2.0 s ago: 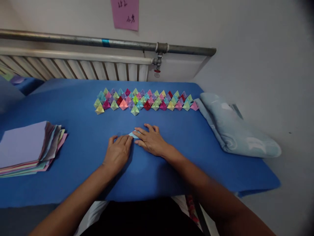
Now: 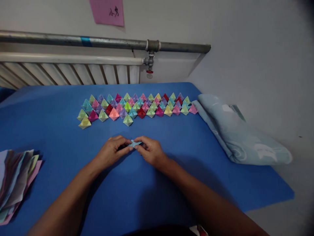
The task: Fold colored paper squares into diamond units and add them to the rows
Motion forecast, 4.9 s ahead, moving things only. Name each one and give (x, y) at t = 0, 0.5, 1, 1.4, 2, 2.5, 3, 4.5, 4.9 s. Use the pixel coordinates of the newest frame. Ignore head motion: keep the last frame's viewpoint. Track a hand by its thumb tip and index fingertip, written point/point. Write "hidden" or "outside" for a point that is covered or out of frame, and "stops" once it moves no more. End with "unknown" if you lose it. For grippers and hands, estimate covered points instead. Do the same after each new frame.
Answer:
light blue folded origami paper: (134, 144) (135, 142) (135, 141) (136, 141) (131, 139) (129, 141) (127, 147) (133, 143) (134, 141)
left hand: (132, 147)/(133, 145) (131, 145)/(132, 143) (131, 144)/(132, 142) (130, 144)/(132, 140) (128, 140)/(130, 141) (132, 141)/(132, 140) (134, 145)/(132, 144) (130, 145)/(129, 142) (131, 142)/(130, 140)
right hand: (134, 145)/(132, 142) (136, 145)/(133, 138) (135, 144)/(133, 137) (137, 142)/(134, 133) (136, 143)/(134, 131) (137, 141)/(135, 140) (137, 141)/(135, 144) (139, 143)/(131, 139) (143, 141)/(133, 138)

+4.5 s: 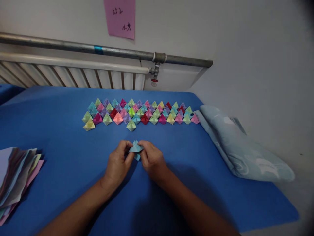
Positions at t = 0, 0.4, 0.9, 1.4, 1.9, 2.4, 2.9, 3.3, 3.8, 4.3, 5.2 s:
light blue folded origami paper: (136, 149) (138, 147) (135, 151) (134, 152) (133, 158) (132, 153) (131, 153) (132, 152) (134, 147) (130, 153) (126, 161)
left hand: (133, 150)/(132, 147) (135, 147)/(134, 145) (135, 145)/(129, 140) (136, 147)/(132, 143) (136, 147)/(134, 150) (133, 145)/(131, 148) (131, 143)/(129, 147) (129, 141)/(130, 143) (136, 148)/(132, 154) (132, 144)/(127, 152) (133, 150)/(127, 153)
right hand: (142, 149)/(135, 144) (146, 148)/(136, 144) (142, 151)/(133, 149) (138, 148)/(139, 154) (136, 150)/(138, 158) (131, 158)/(134, 161) (131, 158)/(133, 164) (132, 157)/(134, 163) (133, 154)/(133, 162) (130, 158)/(132, 165) (137, 164)/(131, 163)

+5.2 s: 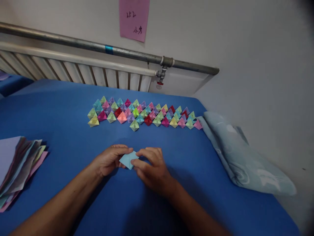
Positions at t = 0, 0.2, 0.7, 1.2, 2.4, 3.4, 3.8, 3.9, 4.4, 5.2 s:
light blue folded origami paper: (129, 160) (129, 163) (136, 157) (136, 161) stops
left hand: (136, 149)/(130, 152) (138, 152)/(131, 156) (124, 155)/(128, 149) (132, 167)/(136, 164) (131, 165)/(136, 164) (133, 158)/(130, 160) (133, 160)/(132, 159) (134, 160)/(132, 159) (132, 161)/(134, 159) (132, 160)/(139, 157)
right hand: (139, 163)/(134, 162) (135, 165)/(129, 168) (139, 160)/(134, 161) (145, 167)/(137, 162) (141, 163)/(140, 165) (142, 158)/(141, 159) (141, 160)/(140, 159) (141, 160)/(140, 159) (142, 161)/(139, 163) (141, 163)/(138, 163)

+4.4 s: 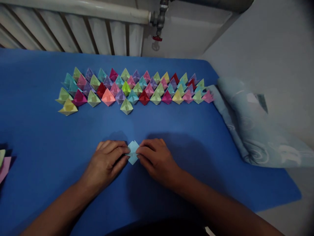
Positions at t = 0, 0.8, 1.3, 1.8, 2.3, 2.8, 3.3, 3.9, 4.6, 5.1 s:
light blue folded origami paper: (133, 153) (133, 153) (134, 153) (134, 153) (134, 153) (135, 152) (133, 154) (132, 156) (154, 149) (150, 155)
left hand: (127, 155)/(130, 152) (127, 154)/(135, 147) (130, 154)/(135, 148) (132, 149)/(132, 150) (132, 147)/(129, 147) (131, 158)/(137, 150) (121, 171)/(130, 154) (129, 150)/(132, 146) (158, 161)/(141, 154) (150, 161)/(140, 157)
right hand: (139, 153)/(136, 154) (139, 154)/(135, 154) (140, 150)/(138, 153) (138, 147)/(140, 150) (138, 148)/(140, 149) (137, 148)/(139, 148) (143, 150)/(145, 148) (146, 151)/(148, 146) (156, 155)/(153, 154) (151, 157)/(155, 163)

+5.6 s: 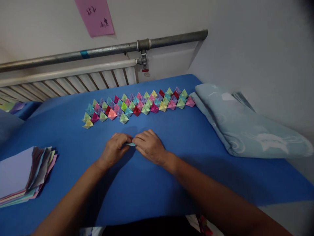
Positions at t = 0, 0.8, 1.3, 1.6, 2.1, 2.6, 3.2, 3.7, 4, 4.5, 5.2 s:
left hand: (129, 144)/(131, 144) (128, 152)/(132, 146) (129, 150)/(134, 146) (128, 150)/(133, 146) (127, 147)/(129, 145) (128, 144)/(129, 144) (128, 146)/(132, 145) (123, 155)/(133, 148) (118, 157)/(129, 150) (132, 149)/(136, 146) (132, 144)/(135, 142)
right hand: (135, 143)/(134, 145) (137, 153)/(133, 149) (139, 151)/(138, 149) (139, 150)/(139, 150) (138, 147)/(139, 149) (138, 145)/(140, 147) (138, 144)/(139, 147) (137, 145)/(139, 146) (140, 145)/(140, 146) (138, 143)/(139, 145) (142, 138)/(142, 137)

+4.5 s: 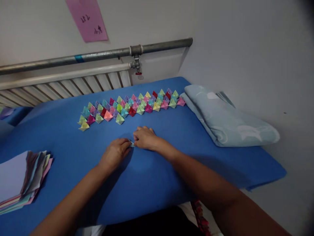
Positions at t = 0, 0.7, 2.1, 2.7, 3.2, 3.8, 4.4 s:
light blue folded origami paper: (132, 144) (133, 140) (133, 132) (130, 133) (130, 129) (134, 134) (133, 132)
left hand: (130, 147)/(133, 145) (129, 142)/(132, 141) (132, 132)/(132, 130) (130, 133)/(131, 129) (128, 128)/(129, 126) (134, 134)/(134, 130) (135, 134)/(131, 142)
right hand: (135, 142)/(136, 143) (138, 136)/(139, 135) (136, 131)/(131, 130) (134, 132)/(129, 130) (135, 132)/(129, 132) (133, 130)/(134, 133) (133, 128)/(136, 133)

